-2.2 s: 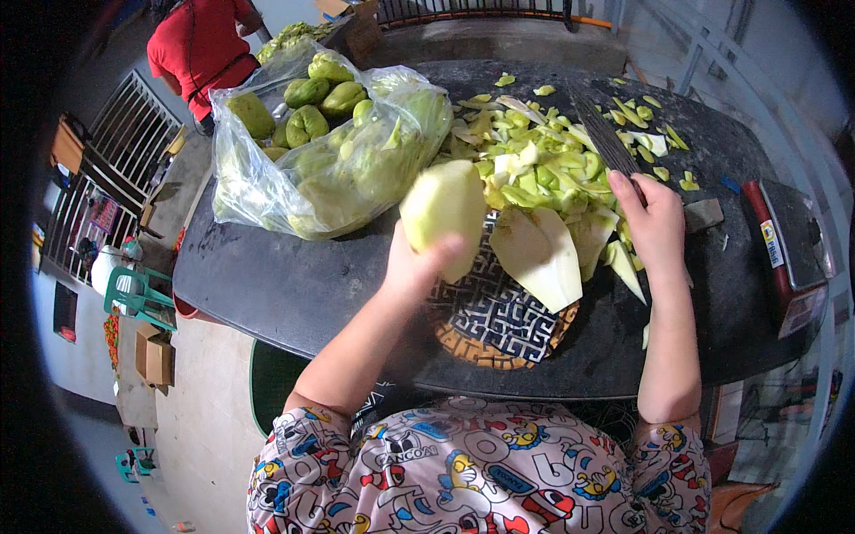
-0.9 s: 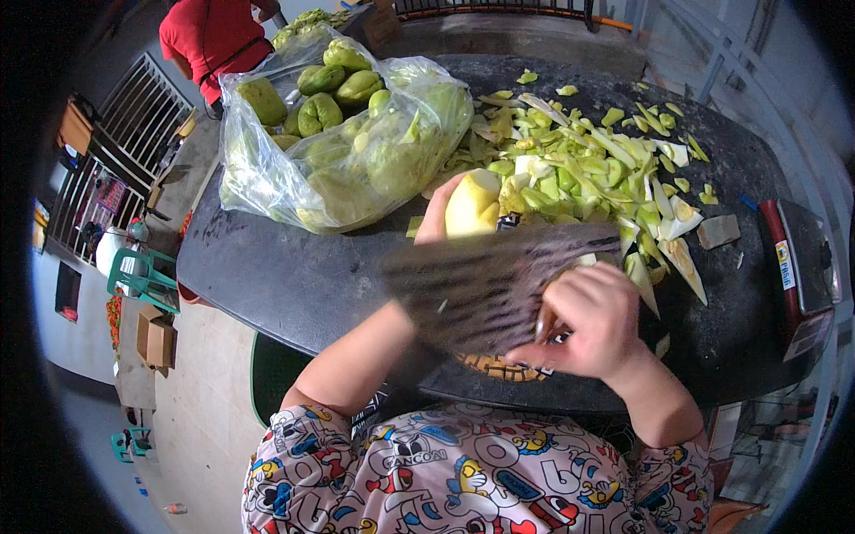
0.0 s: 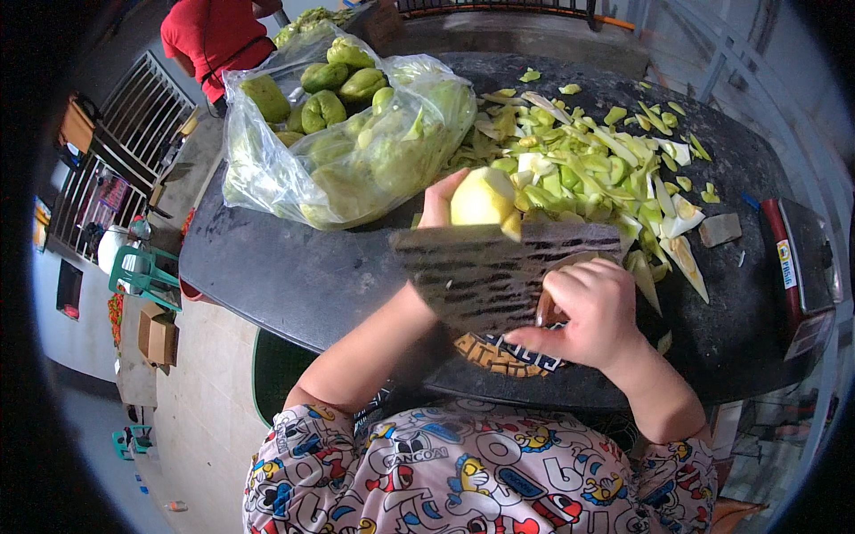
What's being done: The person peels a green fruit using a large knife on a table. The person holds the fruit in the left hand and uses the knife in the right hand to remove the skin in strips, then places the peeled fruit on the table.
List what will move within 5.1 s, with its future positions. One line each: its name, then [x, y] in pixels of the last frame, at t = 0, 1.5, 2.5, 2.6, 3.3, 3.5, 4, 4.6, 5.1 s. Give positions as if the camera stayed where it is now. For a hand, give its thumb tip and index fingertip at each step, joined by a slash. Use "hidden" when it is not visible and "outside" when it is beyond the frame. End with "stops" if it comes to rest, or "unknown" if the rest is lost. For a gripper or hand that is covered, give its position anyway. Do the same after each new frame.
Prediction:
large cleaver with wooden handle: [497, 274] [619, 150] [609, 96] [581, 139] [549, 189] [554, 200] [544, 202] [532, 198] [520, 186]
peeled pale green chayote half: [482, 202] [475, 220] [464, 205] [458, 206] [464, 214] [470, 223] [476, 233] [469, 228] [466, 224]
left hand: [516, 231]/[473, 173] [513, 263]/[463, 174] [466, 207]/[471, 172] [459, 201]/[467, 173] [478, 219]/[475, 187] [484, 227]/[478, 195] [494, 230]/[491, 206] [488, 218]/[484, 205] [483, 207]/[479, 195]
right hand: [503, 340]/[561, 318] [615, 201]/[639, 224] [643, 123]/[627, 111] [617, 146]/[598, 139] [582, 182]/[556, 168] [586, 193]/[560, 176] [575, 195]/[554, 186] [558, 192]/[542, 185] [546, 188]/[531, 184]

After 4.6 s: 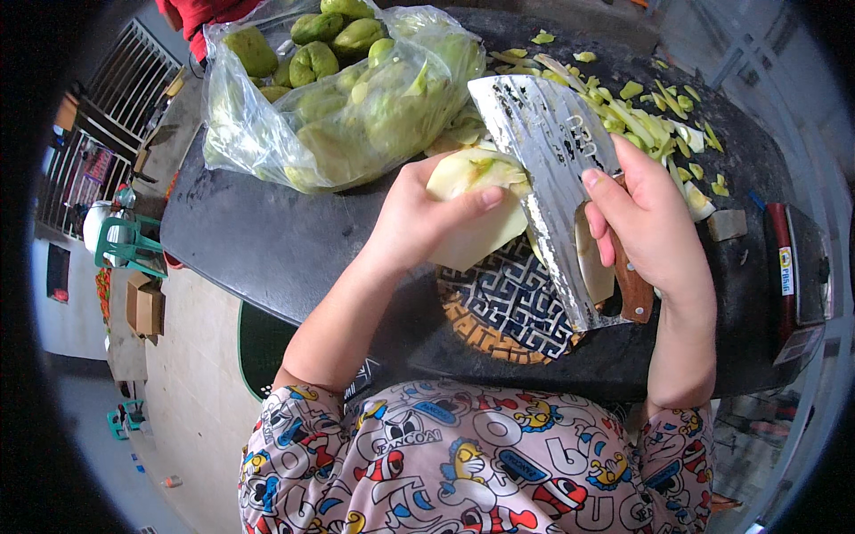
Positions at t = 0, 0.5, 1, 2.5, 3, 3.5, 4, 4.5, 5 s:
large cleaver with wooden handle: [554, 174] [541, 159] [533, 154] [516, 158] [525, 157] [565, 190] [561, 189] [767, 175] [610, 109]
peeled pale green chayote half: [478, 200] [475, 195] [466, 190] [451, 184] [440, 174] [438, 190] [453, 199] [479, 239] [585, 323]
left hand: [502, 192]/[495, 174] [498, 179]/[489, 163] [482, 167]/[485, 158] [466, 160]/[474, 151] [453, 158]/[463, 137] [476, 239]/[471, 139] [495, 256]/[483, 160] [512, 277]/[519, 197] [495, 230]/[554, 164]
right hand: [585, 171]/[566, 161] [572, 165]/[554, 157] [561, 167]/[544, 156] [535, 182]/[521, 174] [536, 201]/[527, 183] [544, 276]/[532, 258] [566, 274]/[560, 247] [727, 266]/[783, 182] [549, 351]/[568, 259]

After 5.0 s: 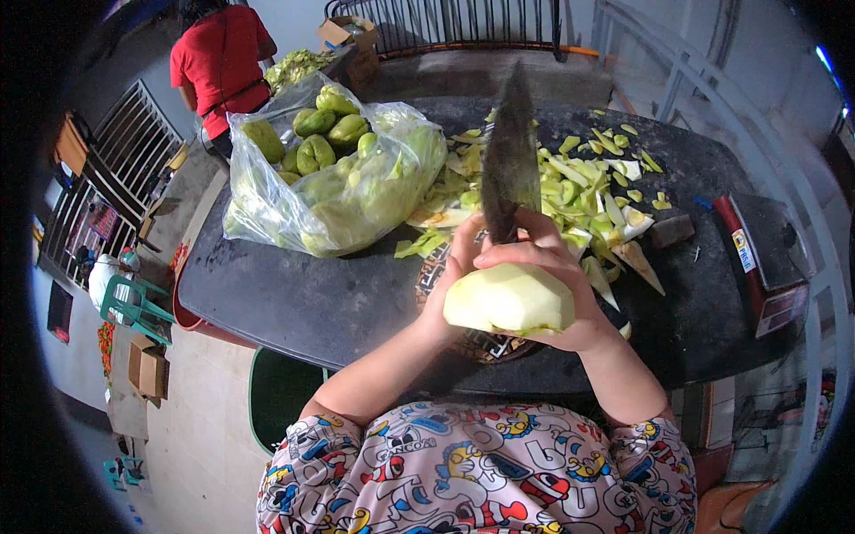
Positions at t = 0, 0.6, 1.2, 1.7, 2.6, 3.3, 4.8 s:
large cleaver with wooden handle: [510, 167] [450, 215] [476, 230] [490, 234] [508, 230] [515, 233] [524, 227]
peeled pale green chayote half: [509, 300] [559, 251] [549, 275] [555, 281] [553, 274] [552, 274] [564, 263]
left hand: [442, 251]/[487, 212] [425, 248]/[420, 225] [448, 263]/[450, 257] [461, 268]/[463, 250] [486, 252]/[480, 239] [500, 243]/[494, 232] [511, 241]/[502, 217]
right hand: [490, 326]/[486, 260] [543, 267]/[555, 227] [527, 296]/[535, 246] [529, 301]/[538, 254] [534, 293]/[538, 250] [538, 274]/[538, 252] [550, 252]/[546, 237]

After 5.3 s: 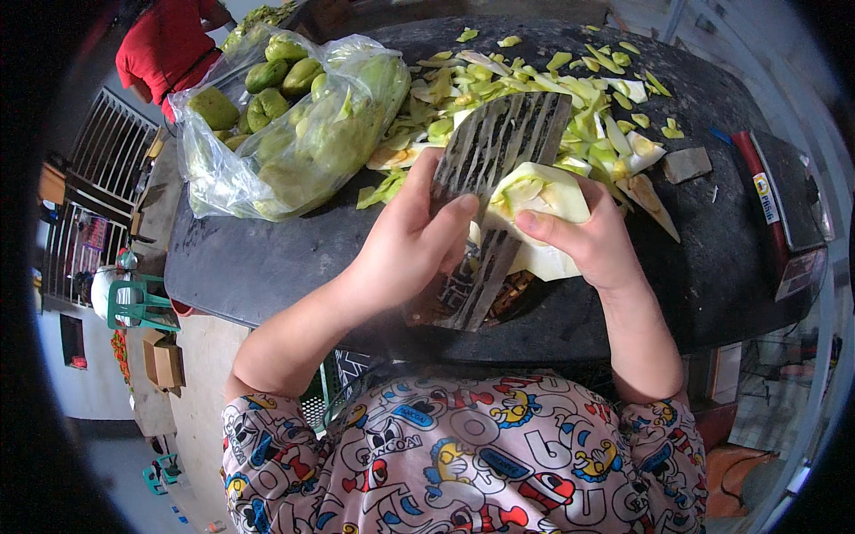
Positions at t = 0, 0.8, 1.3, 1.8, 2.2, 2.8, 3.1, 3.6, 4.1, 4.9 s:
large cleaver with wooden handle: [492, 174] [514, 218] [525, 194] [409, 129] [408, 150] stops
peeled pale green chayote half: [541, 214] [586, 187] [596, 164] [603, 131] [594, 112] [569, 165] [577, 149] [529, 97] [247, 378] [152, 283]
white wedge of chayote core: hidden hidden hidden hidden hidden [606, 138] [718, 220] stops
left hand: [468, 199]/[458, 160] [505, 224]/[483, 178] [518, 195]/[496, 158] [393, 112]/[391, 111] [483, 113]/[465, 62] [583, 99]/[572, 104] [585, 142]/[548, 84] [514, 101]/[506, 68] [247, 375]/[248, 375] [98, 313]/[100, 307]
right hand: [521, 215]/[516, 190] [579, 163]/[575, 137] [593, 141]/[587, 119] [609, 152]/[602, 109] [602, 138]/[592, 120] [588, 133]/[564, 127] [615, 120]/[582, 120] [660, 118]/[620, 99] [669, 120]/[636, 109] [668, 131]/[645, 120]

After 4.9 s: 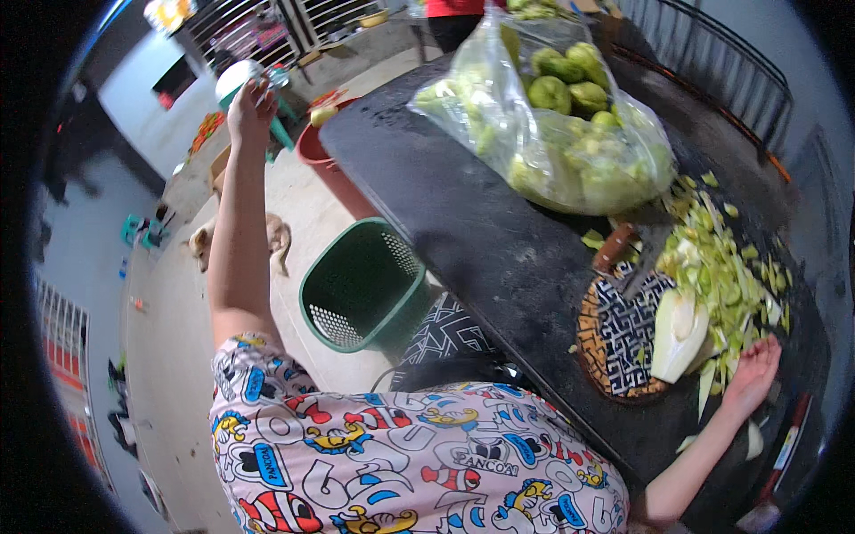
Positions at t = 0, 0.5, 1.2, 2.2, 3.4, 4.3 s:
peeled pale green chayote half: [679, 334] [679, 334] [676, 333] [667, 319] [670, 323] [666, 312]
left hand: [247, 86]/[252, 83] [630, 269]/[640, 243] [672, 308]/[682, 274] [650, 317]/[668, 274] [670, 319]/[700, 269] [704, 259]/[710, 240]
right hand: [776, 351]/[769, 333] [768, 336]/[757, 331] [663, 348]/[701, 305] [674, 338]/[690, 309] [660, 327]/[691, 292] [657, 331]/[688, 295]

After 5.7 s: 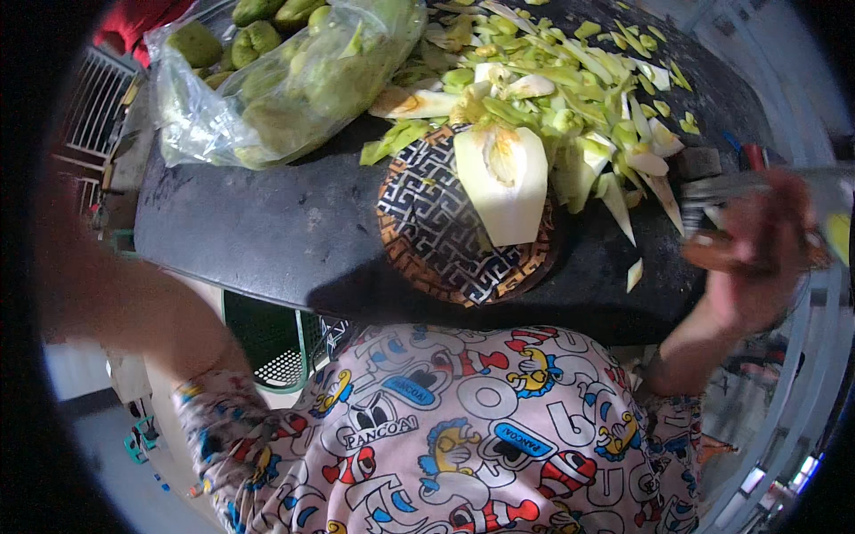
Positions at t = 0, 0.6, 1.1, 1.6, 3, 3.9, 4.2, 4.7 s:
large cleaver with wooden handle: [761, 207] [797, 210] [822, 213] [734, 108] [689, 65] [471, 203] [466, 217] [578, 86]
peeled pale green chayote half: [502, 180] [502, 180] [502, 180] [531, 187] [516, 100] [495, 105] [495, 109] [502, 73]

